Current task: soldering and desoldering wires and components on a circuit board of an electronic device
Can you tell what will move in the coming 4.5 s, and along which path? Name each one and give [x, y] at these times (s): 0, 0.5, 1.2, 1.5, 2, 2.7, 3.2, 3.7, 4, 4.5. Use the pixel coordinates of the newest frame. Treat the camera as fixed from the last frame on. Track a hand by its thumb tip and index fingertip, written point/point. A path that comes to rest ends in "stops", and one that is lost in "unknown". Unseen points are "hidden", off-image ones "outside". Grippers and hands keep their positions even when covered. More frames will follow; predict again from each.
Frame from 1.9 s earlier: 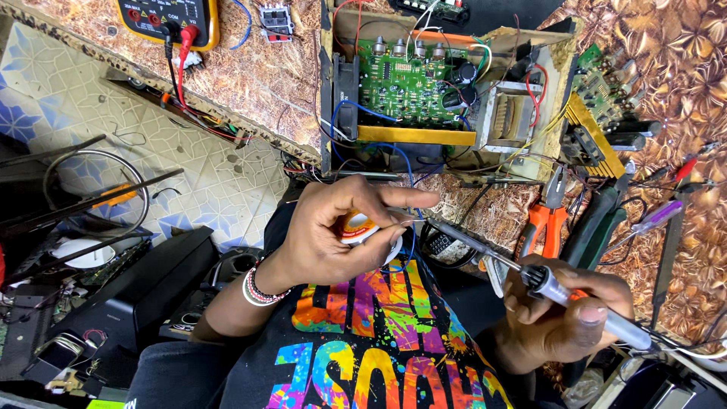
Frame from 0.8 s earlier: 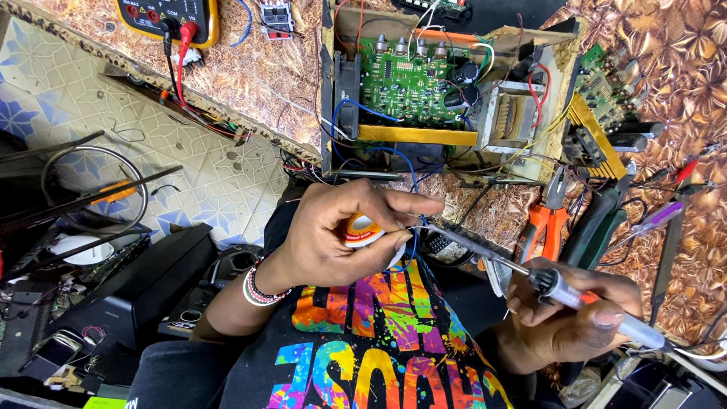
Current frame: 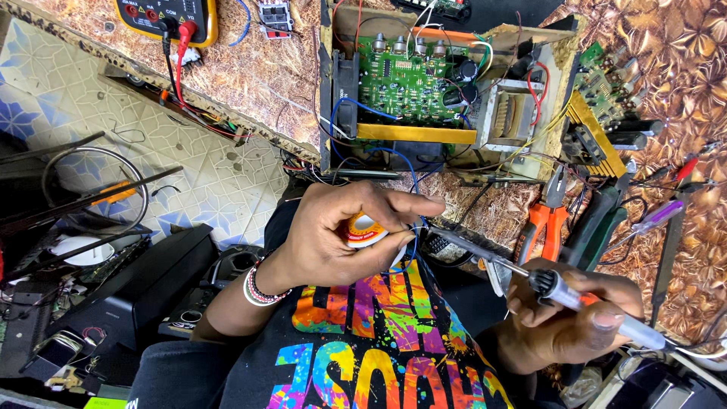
soldering iron with grey handle: [545, 283] [545, 284] [560, 291] [575, 289] [548, 281] [548, 281] [547, 288] [534, 265] [530, 269] [535, 272]
solder spool with orange label: [365, 234] [366, 235] [373, 245] [257, 243] [272, 247] [250, 177] [271, 135] [333, 235] [341, 231] [343, 228]
blue wire: [411, 173] [411, 173] [411, 173] [411, 173] [411, 173] [411, 173] [411, 173] [398, 219] [400, 216] [398, 212]
left hand: [412, 236]/[395, 231] [413, 240]/[396, 231] [415, 251]/[397, 246] [294, 238]/[285, 235] [303, 249]/[294, 244] [256, 140]/[250, 150] [274, 81]/[271, 92] [376, 230]/[368, 221] [388, 230]/[381, 220] [395, 231]/[384, 221]
right hand: [607, 317]/[576, 287] [606, 316]/[574, 288] [619, 328]/[594, 298] [619, 316]/[609, 303] [602, 306]/[580, 283] [603, 317]/[585, 288] [601, 321]/[577, 291] [592, 306]/[564, 274] [590, 302]/[560, 272] [595, 307]/[563, 275]

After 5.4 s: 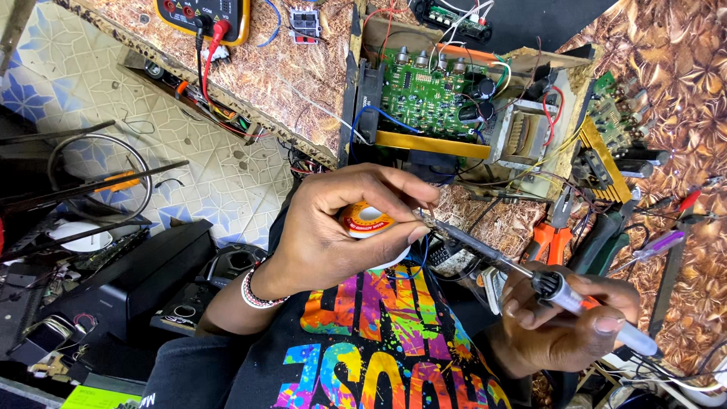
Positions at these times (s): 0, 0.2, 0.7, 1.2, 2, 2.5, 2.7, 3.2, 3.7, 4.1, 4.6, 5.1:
soldering iron with grey handle: [548, 284] [550, 286] [550, 287] [555, 288] [484, 233] [512, 236] [522, 234] [493, 224] [486, 214] [474, 203] [516, 187] [511, 142]
solder spool with orange label: [369, 224] [369, 224] [371, 224] [367, 225] [352, 270] [361, 273] [347, 263] [321, 252] [313, 246] [316, 251] [284, 216] [326, 212]
blue wire: [421, 214] [421, 214] [423, 214] [422, 214] [394, 187] [394, 187] [394, 187] [394, 187] [394, 187] [394, 187] [394, 187] [386, 153]
left hand: [420, 233]/[414, 220] [420, 235]/[413, 221] [425, 235]/[416, 221] [416, 235]/[408, 220] [388, 287]/[383, 247] [359, 318]/[394, 241] [344, 302]/[386, 231] [331, 298]/[367, 218] [335, 292]/[355, 231] [362, 276]/[360, 254] [342, 213]/[337, 216] [388, 207]/[373, 198]
right hand: [611, 321]/[579, 291] [611, 324]/[581, 291] [610, 325]/[580, 293] [616, 329]/[587, 301] [394, 291]/[426, 287] [421, 278]/[444, 287] [423, 270]/[458, 284] [405, 261]/[436, 271] [403, 259]/[426, 262] [398, 252]/[415, 251] [411, 217]/[441, 215] [409, 186]/[425, 184]

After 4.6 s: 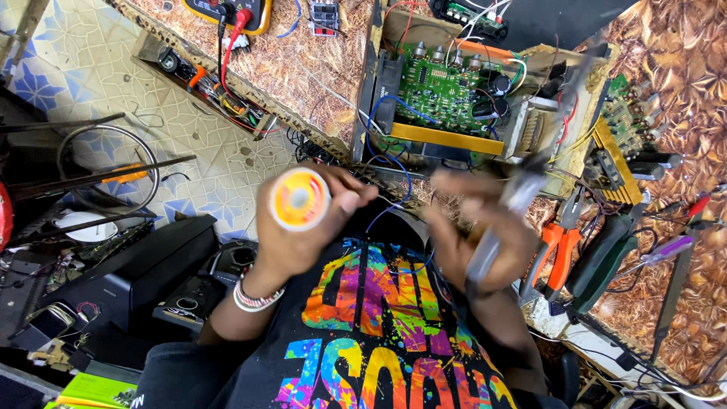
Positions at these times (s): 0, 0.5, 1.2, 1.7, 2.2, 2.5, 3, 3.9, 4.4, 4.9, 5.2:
soldering iron with grey handle: [530, 178] [529, 132] [579, 167] [537, 149] [524, 156] [577, 163] [548, 199] [541, 238] stops
solder spool with orange label: [300, 200] [342, 195] [338, 193] [333, 185] [330, 183] [324, 192] [314, 198] [310, 206] [313, 202] stops
blue wire: [409, 184] [402, 142] [411, 155] [414, 148] [412, 154] [413, 166] [405, 178] [402, 170] stops
left hand: [357, 198]/[351, 203] [404, 192]/[390, 182] [399, 195]/[392, 182] [403, 199]/[397, 179] [400, 191]/[393, 172] [394, 189]/[382, 178] [378, 190]/[368, 180] [376, 206]/[368, 197] [378, 201]/[372, 194] stops
right hand: [423, 208]/[454, 204] [424, 175]/[441, 171] [436, 202]/[484, 215] [419, 196]/[455, 205] [414, 205]/[447, 211] [433, 203]/[485, 210] [559, 308]/[560, 216] [597, 262]/[567, 240] [603, 246]/[566, 226] [600, 248]/[568, 234] [602, 249]/[567, 233]

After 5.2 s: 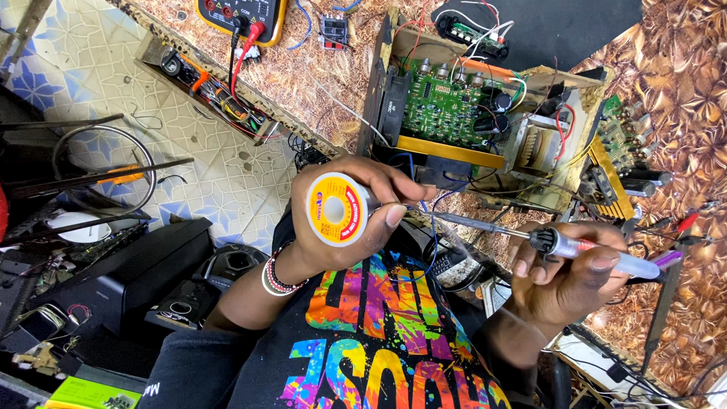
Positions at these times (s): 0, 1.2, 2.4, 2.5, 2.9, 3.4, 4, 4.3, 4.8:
soldering iron with grey handle: [545, 241] [550, 243] [593, 252] [596, 255] [589, 263] [578, 266] [544, 234] [530, 214] [555, 237]
solder spool with orange label: [336, 210] [343, 211] [284, 209] [257, 208] [289, 241] [271, 222] [385, 279] [413, 299] [388, 262]
blue wire: [413, 178] [417, 179] [464, 177] stops
thin brown wire: hidden hidden hidden hidden hidden [372, 208] [403, 219] [421, 226] [458, 239]
left hand: [400, 209]/[393, 202] [409, 212]/[400, 203] [347, 204]/[338, 199] [318, 209]/[305, 206] [321, 261]/[320, 251] [288, 229]/[293, 224] [435, 311]/[425, 297] [455, 325]/[451, 303] [443, 273]/[437, 263]
right hand: [603, 257]/[569, 241] [610, 262]/[573, 244] [653, 279]/[620, 258] [655, 283]/[622, 260] [645, 291]/[615, 266] [627, 289]/[603, 268] [452, 250]/[484, 262] [459, 247]/[483, 245] [470, 258]/[503, 264]

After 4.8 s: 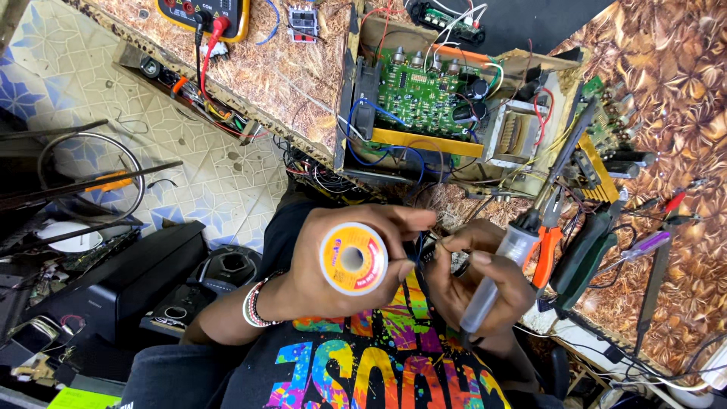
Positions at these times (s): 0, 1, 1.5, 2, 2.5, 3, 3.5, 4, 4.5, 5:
soldering iron with grey handle: [526, 224] [553, 265] [559, 226] [546, 278] [566, 200] [590, 222] [604, 236] [535, 275] [532, 275] [553, 273]
solder spool with orange label: [353, 259] [352, 219] [348, 227] [331, 228] [361, 234] [370, 230] [342, 232] [315, 236] [317, 246] [318, 254]
thin brown wire: [432, 231] [436, 190] [435, 189] [424, 182] [443, 186] [443, 190] [437, 184] [432, 201] [418, 197] [416, 199]
left hand: [410, 267]/[404, 257] [409, 239]/[404, 237] [404, 253]/[399, 245] [392, 251]/[385, 241] [420, 259]/[412, 249] [428, 261]/[422, 251] [402, 260]/[396, 251] [387, 241]/[380, 234] [391, 249]/[382, 236] [391, 252]/[378, 239]
right hand: [445, 250]/[474, 254] [423, 271]/[484, 295] [485, 274]/[509, 270] [612, 321]/[574, 290] [455, 243]/[518, 241] [459, 251]/[518, 270] [561, 349]/[594, 270] [574, 330]/[560, 281] [587, 320]/[557, 281] [599, 300]/[577, 277]

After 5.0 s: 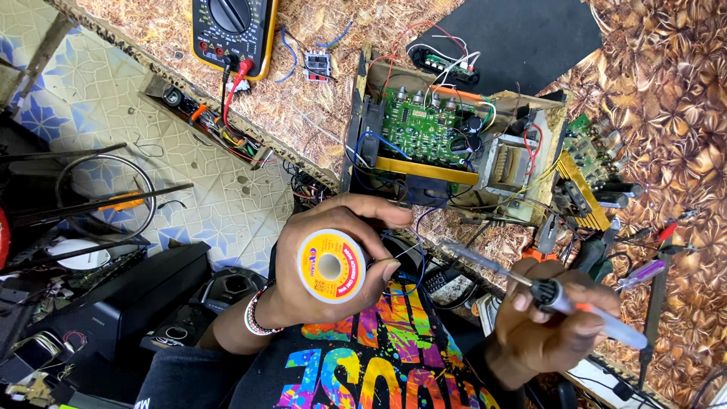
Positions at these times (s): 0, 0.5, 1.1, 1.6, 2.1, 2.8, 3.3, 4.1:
soldering iron with grey handle: [544, 292] [540, 296] [540, 301] [541, 303] [540, 302] [545, 304] [601, 307] [553, 280]
solder spool with orange label: [331, 266] [330, 270] [332, 275] [334, 275] [333, 276] [332, 279] [221, 250] [255, 132]
thin brown wire: [418, 220] [416, 222] [413, 222] [411, 222] [408, 221] [407, 223] [313, 210] [313, 210]
left hand: [396, 266]/[384, 254] [393, 270]/[383, 257] [395, 272]/[387, 262] [396, 272]/[387, 261] [396, 274]/[387, 262] [395, 276]/[383, 263] [273, 220]/[263, 217] [305, 137]/[307, 135]
right hand: [586, 317]/[566, 296] [586, 321]/[567, 299] [588, 330]/[570, 303] [586, 334]/[568, 310] [586, 334]/[567, 305] [591, 334]/[570, 308] [641, 339]/[622, 316] [588, 315]/[583, 293]

